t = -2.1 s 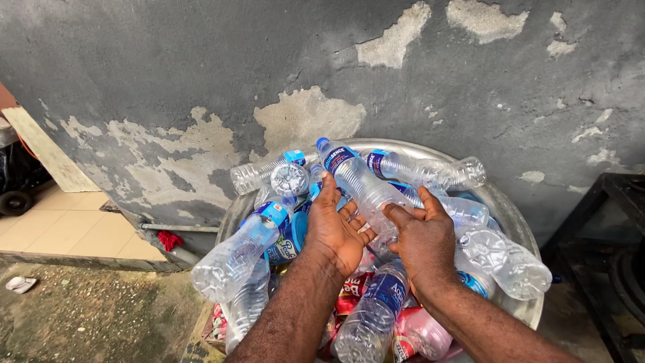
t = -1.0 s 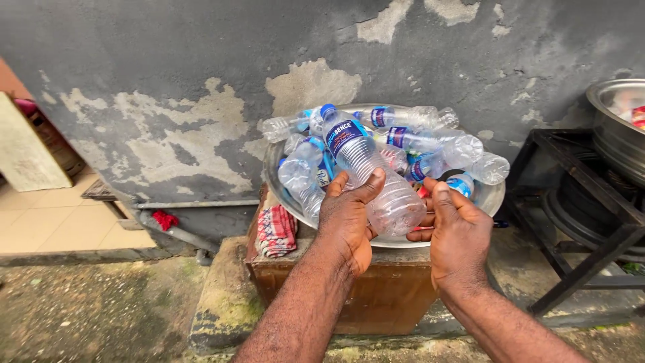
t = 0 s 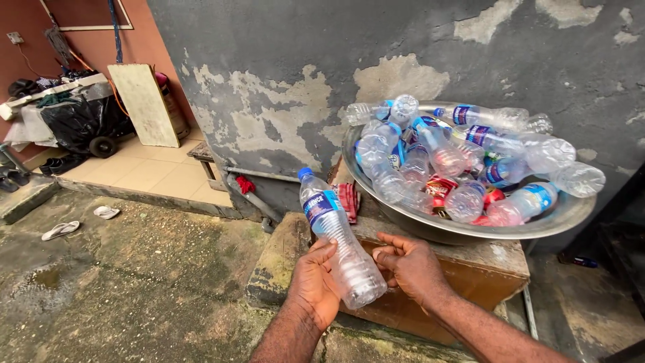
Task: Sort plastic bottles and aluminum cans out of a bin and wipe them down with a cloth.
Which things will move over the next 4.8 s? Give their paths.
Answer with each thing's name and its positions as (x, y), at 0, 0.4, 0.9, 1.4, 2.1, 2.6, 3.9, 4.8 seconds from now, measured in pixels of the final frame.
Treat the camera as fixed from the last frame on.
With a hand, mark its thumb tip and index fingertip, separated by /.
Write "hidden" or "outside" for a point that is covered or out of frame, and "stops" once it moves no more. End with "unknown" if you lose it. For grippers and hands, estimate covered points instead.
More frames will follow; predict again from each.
clear plastic bottle with blue cap: (338, 240) (298, 213) (298, 200) (307, 207) (300, 164) (299, 184) (377, 273) (471, 266)
red and white checked cloth: (346, 201) (334, 199) (329, 199) (329, 201) (318, 171) (309, 151) (403, 279) (511, 247)
left hand: (332, 242)/(338, 236) (293, 215)/(300, 212) (292, 198)/(299, 198) (302, 205)/(308, 207) (292, 155)/(304, 158) (285, 161)/(291, 167) (369, 249)/(388, 256) (470, 219)/(491, 257)
right hand: (378, 255)/(379, 236) (326, 221)/(341, 195) (315, 215)/(336, 188) (321, 212)/(331, 194) (304, 162)/(313, 156) (293, 137)/(321, 118) (390, 262)/(423, 226) (505, 214)/(539, 188)

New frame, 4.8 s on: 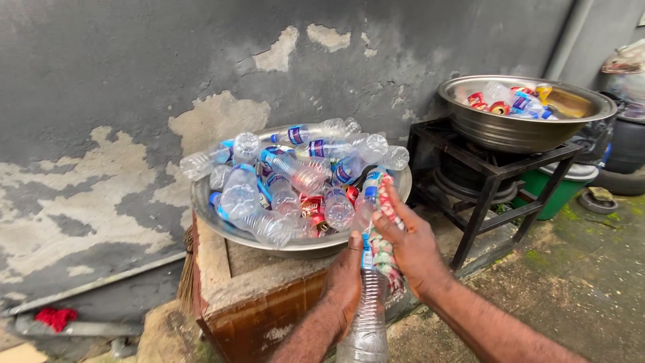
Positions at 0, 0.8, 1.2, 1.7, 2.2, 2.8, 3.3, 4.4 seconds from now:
clear plastic bottle with blue cap: (371, 270) (389, 275) (401, 183) (466, 185) (513, 207) (514, 193) (537, 204) (633, 186)
red and white checked cloth: (387, 237) (415, 249) (432, 232) (505, 254) (564, 260) (536, 224) (564, 204) outside
left hand: (352, 231)/(378, 253) (376, 225)/(404, 256) (410, 173)/(410, 185) (485, 162)/(455, 174) (511, 173)/(518, 200) (526, 180)/(502, 197) (556, 188)/(527, 198) (629, 216)/(609, 166)
right hand: (376, 215)/(385, 183) (412, 213)/(424, 197) (422, 225)/(445, 187) (515, 221)/(492, 226) (560, 220)/(529, 222) (540, 193)/(541, 195) (576, 179)/(575, 181) (644, 163)/outside

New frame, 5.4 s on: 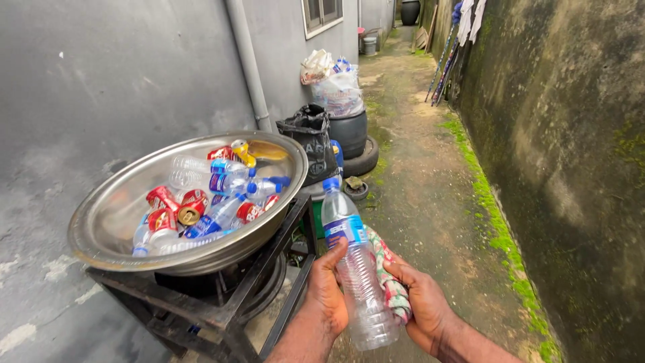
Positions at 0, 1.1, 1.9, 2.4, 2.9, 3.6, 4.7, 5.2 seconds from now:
clear plastic bottle with blue cap: (355, 264) (366, 174) (372, 133) (363, 112) (349, 102) (330, 98) (313, 113) (303, 116)
red and white checked cloth: (389, 277) (385, 205) (354, 164) (347, 135) (336, 124) (324, 120) (311, 153) (307, 134)
left hand: (342, 240)/(359, 247) (362, 157)/(362, 169) (338, 147)/(336, 144) (327, 125)/(325, 124) (314, 112)/(321, 115) (301, 110)/(307, 114) (297, 147)/(292, 154) (294, 130)/(293, 137)
right hand: (387, 261)/(369, 249) (374, 197)/(383, 162) (382, 128)/(373, 135) (372, 104)/(364, 111) (354, 92)/(349, 102) (333, 89)/(331, 99) (313, 106)/(312, 112) (303, 112)/(297, 112)

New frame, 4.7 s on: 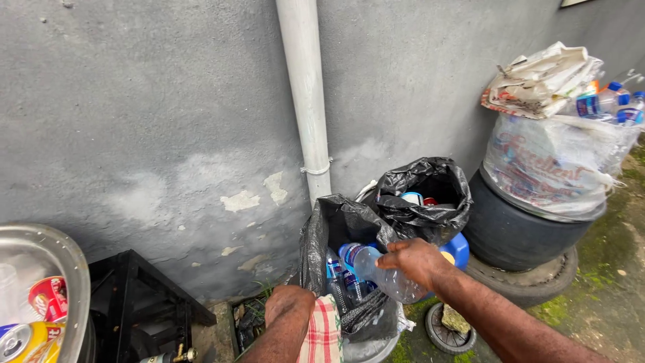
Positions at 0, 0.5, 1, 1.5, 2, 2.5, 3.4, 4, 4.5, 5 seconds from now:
clear plastic bottle with blue cap: (378, 270) (342, 266) (353, 281) (349, 264) (351, 262) (351, 262) (351, 262) (351, 262) (351, 262) hidden
red and white checked cloth: (321, 333) (308, 328) (303, 328) (308, 314) (356, 296) (369, 305) (360, 293) outside outside outside
left hand: (309, 296)/(289, 306) (282, 300)/(270, 313) (282, 304)/(277, 314) (290, 280)/(285, 287) (316, 247)/(327, 264) (305, 249)/(307, 271) (266, 264)/(323, 263) (273, 358)/(301, 344) outside unknown
right hand: (379, 265)/(383, 260) (338, 269)/(347, 240) (340, 298)/(349, 282) (335, 289)/(346, 267) (351, 278)/(345, 272) (380, 282)/(374, 258) (382, 259)/(366, 258) (322, 318)/(300, 316) outside outside

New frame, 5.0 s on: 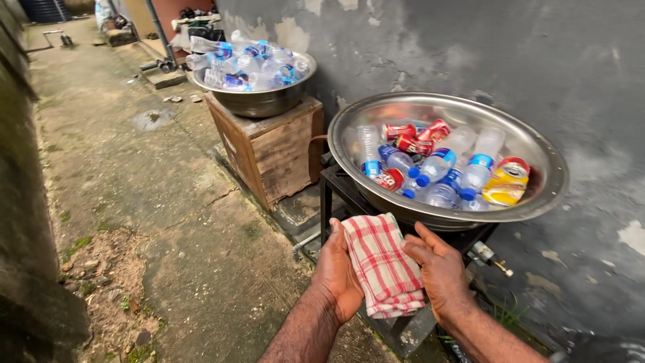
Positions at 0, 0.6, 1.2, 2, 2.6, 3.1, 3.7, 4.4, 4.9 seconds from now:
red and white checked cloth: (384, 264) (428, 179) (450, 168) (468, 171) (450, 170) (438, 152) (452, 155) (463, 161) (428, 164)
clear plastic bottle with purple and blue label: (442, 157) (442, 157) (442, 157) (439, 158) (439, 163) (434, 171) (431, 169) (428, 175) (417, 167)
left hand: (332, 219)/(378, 227) (403, 145)/(410, 159) (425, 145)/(436, 151) (441, 164)/(420, 152) (436, 144)/(442, 159) (427, 144)/(434, 166) (416, 143)/(433, 171) (436, 127)/(449, 161) (424, 128)/(434, 153)
right hand: (406, 245)/(417, 227) (441, 168)/(429, 168) (471, 158)/(464, 154) (480, 171)/(482, 168) (460, 157)/(450, 163) (441, 146)/(455, 139) (462, 144)/(459, 142) (470, 150)/(457, 150) (430, 149)/(429, 152)

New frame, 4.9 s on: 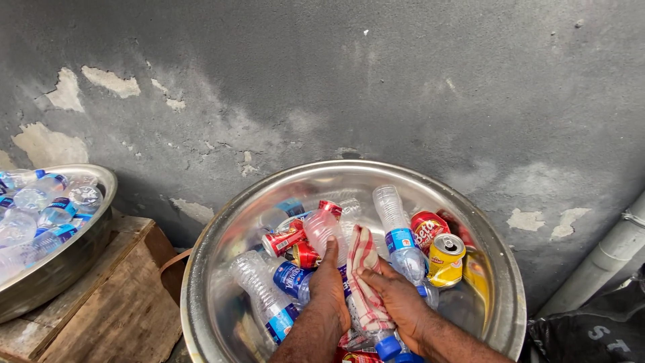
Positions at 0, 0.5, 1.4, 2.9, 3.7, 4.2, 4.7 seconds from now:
red and white checked cloth: (366, 282) (378, 296) (380, 285) (416, 332) hidden hidden hidden
clear plastic bottle with purple and blue label: (345, 277) (332, 250) (318, 268) outside outside outside outside
left hand: (334, 236)/(356, 252) (309, 221)/(321, 249) (283, 238)/(325, 248) (610, 303)/outside outside outside outside
right hand: (362, 267)/(354, 261) (387, 280)/(374, 279) (403, 258)/(388, 269) outside outside outside outside

